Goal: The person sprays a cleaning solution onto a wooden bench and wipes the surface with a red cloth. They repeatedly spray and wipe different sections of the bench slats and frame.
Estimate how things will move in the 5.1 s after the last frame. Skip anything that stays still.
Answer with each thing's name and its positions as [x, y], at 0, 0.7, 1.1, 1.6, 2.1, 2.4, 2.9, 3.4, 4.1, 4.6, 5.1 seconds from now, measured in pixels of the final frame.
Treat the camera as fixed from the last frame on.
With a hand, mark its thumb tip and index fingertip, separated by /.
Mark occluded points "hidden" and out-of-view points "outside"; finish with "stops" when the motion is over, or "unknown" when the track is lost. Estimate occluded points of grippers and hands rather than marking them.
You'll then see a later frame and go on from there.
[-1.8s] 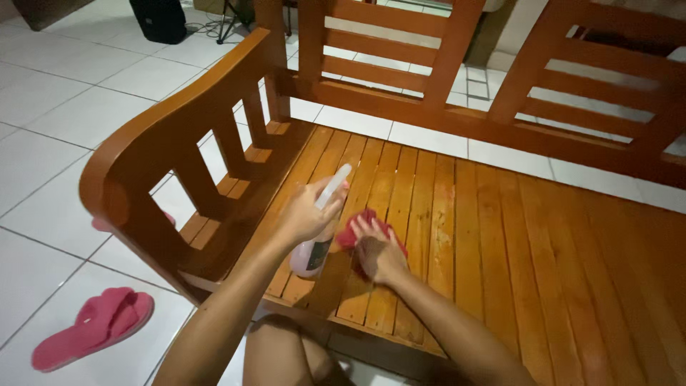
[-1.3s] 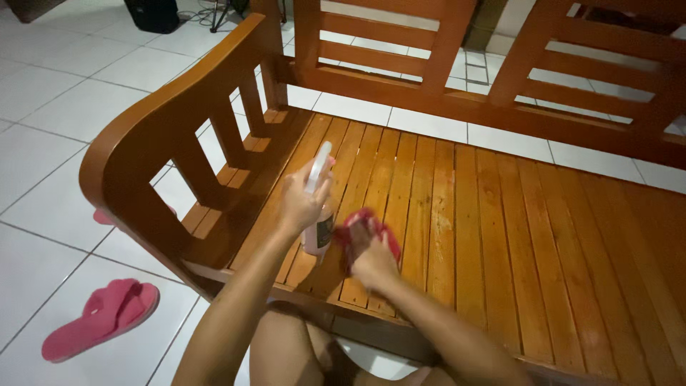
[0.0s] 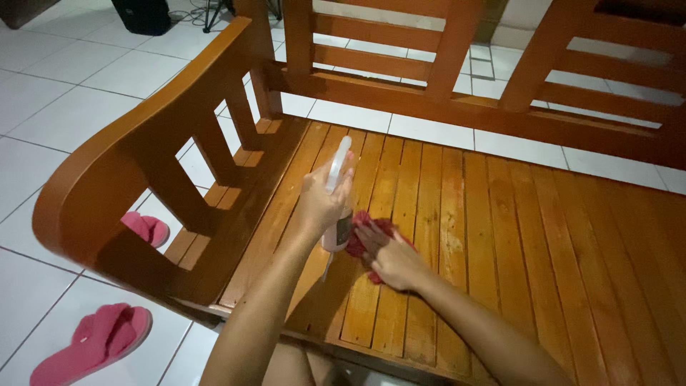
clear spray bottle: [338, 210] [344, 197] [346, 197] [347, 197] [347, 195] [346, 194] [329, 217] [279, 305] [260, 316] [299, 263] [301, 248]
red cloth: [374, 242] [386, 149] [382, 182] [378, 143] [380, 188] [374, 162] [381, 165] [382, 189] [354, 280] [356, 225] [351, 263]
left hand: [348, 176]/[347, 159] [357, 164]/[353, 142] [359, 162]/[354, 143] [359, 164]/[356, 140] [360, 161]/[359, 138] [360, 162]/[355, 135] [356, 170]/[355, 149] [312, 283]/[315, 266] [303, 267]/[305, 264] [318, 226]/[319, 200] [317, 207]/[316, 184]
right hand: [363, 251]/[359, 223] [376, 153]/[380, 137] [371, 195]/[362, 174] [367, 147]/[367, 133] [357, 199]/[345, 186] [360, 166]/[356, 166] [368, 173]/[370, 155] [370, 198]/[372, 177] [347, 303]/[335, 272] [350, 230]/[345, 212] [337, 292]/[337, 254]

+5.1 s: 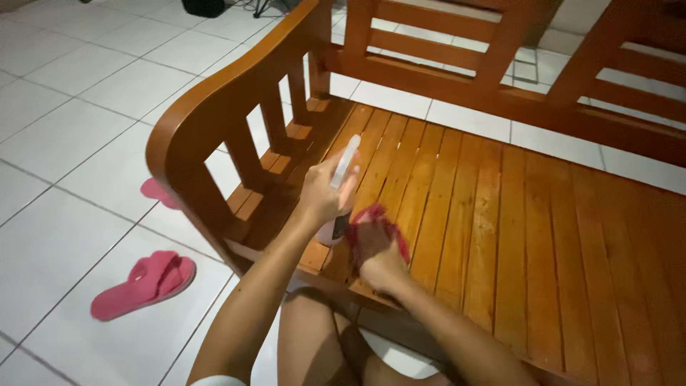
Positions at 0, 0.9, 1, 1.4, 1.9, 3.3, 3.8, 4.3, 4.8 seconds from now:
clear spray bottle: [338, 206] [352, 188] [357, 182] [367, 172] [373, 159] [384, 154] [389, 154] [397, 149] [405, 163]
red cloth: [375, 233] [401, 187] [394, 212] [397, 232] [404, 146] [425, 139] [415, 222] [447, 135] [438, 196]
left hand: [355, 170]/[355, 151] [367, 147]/[362, 137] [375, 138]/[369, 126] [385, 130]/[381, 119] [392, 126]/[384, 106] [404, 119]/[396, 101] [412, 118]/[405, 101] [415, 116]/[410, 100] [428, 128]/[423, 112]
right hand: [361, 257]/[363, 224] [380, 189]/[392, 167] [385, 230]/[386, 224] [395, 246]/[393, 235] [395, 151]/[396, 133] [413, 142]/[418, 129] [411, 232]/[406, 217] [437, 137]/[443, 123] [441, 213]/[430, 198]

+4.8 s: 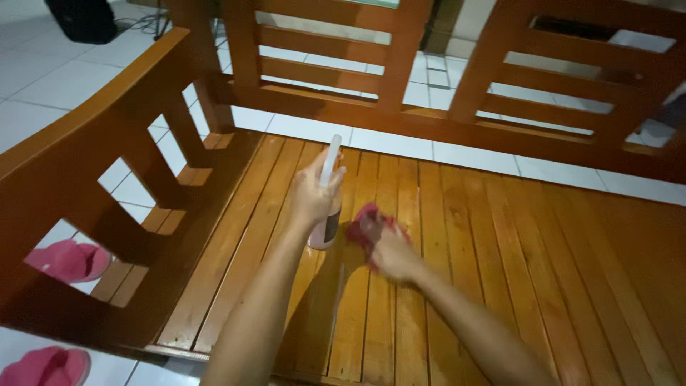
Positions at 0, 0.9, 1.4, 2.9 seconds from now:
clear spray bottle: [326, 209] [318, 217] [225, 278] [226, 217]
red cloth: [374, 231] [383, 170] [390, 196] [310, 160]
left hand: [343, 169]/[337, 151] [338, 168]/[336, 160] [265, 217]/[252, 224] [227, 172]/[219, 149]
right hand: [378, 250]/[367, 232] [374, 181]/[380, 164] [377, 201]/[383, 183] [295, 164]/[297, 147]

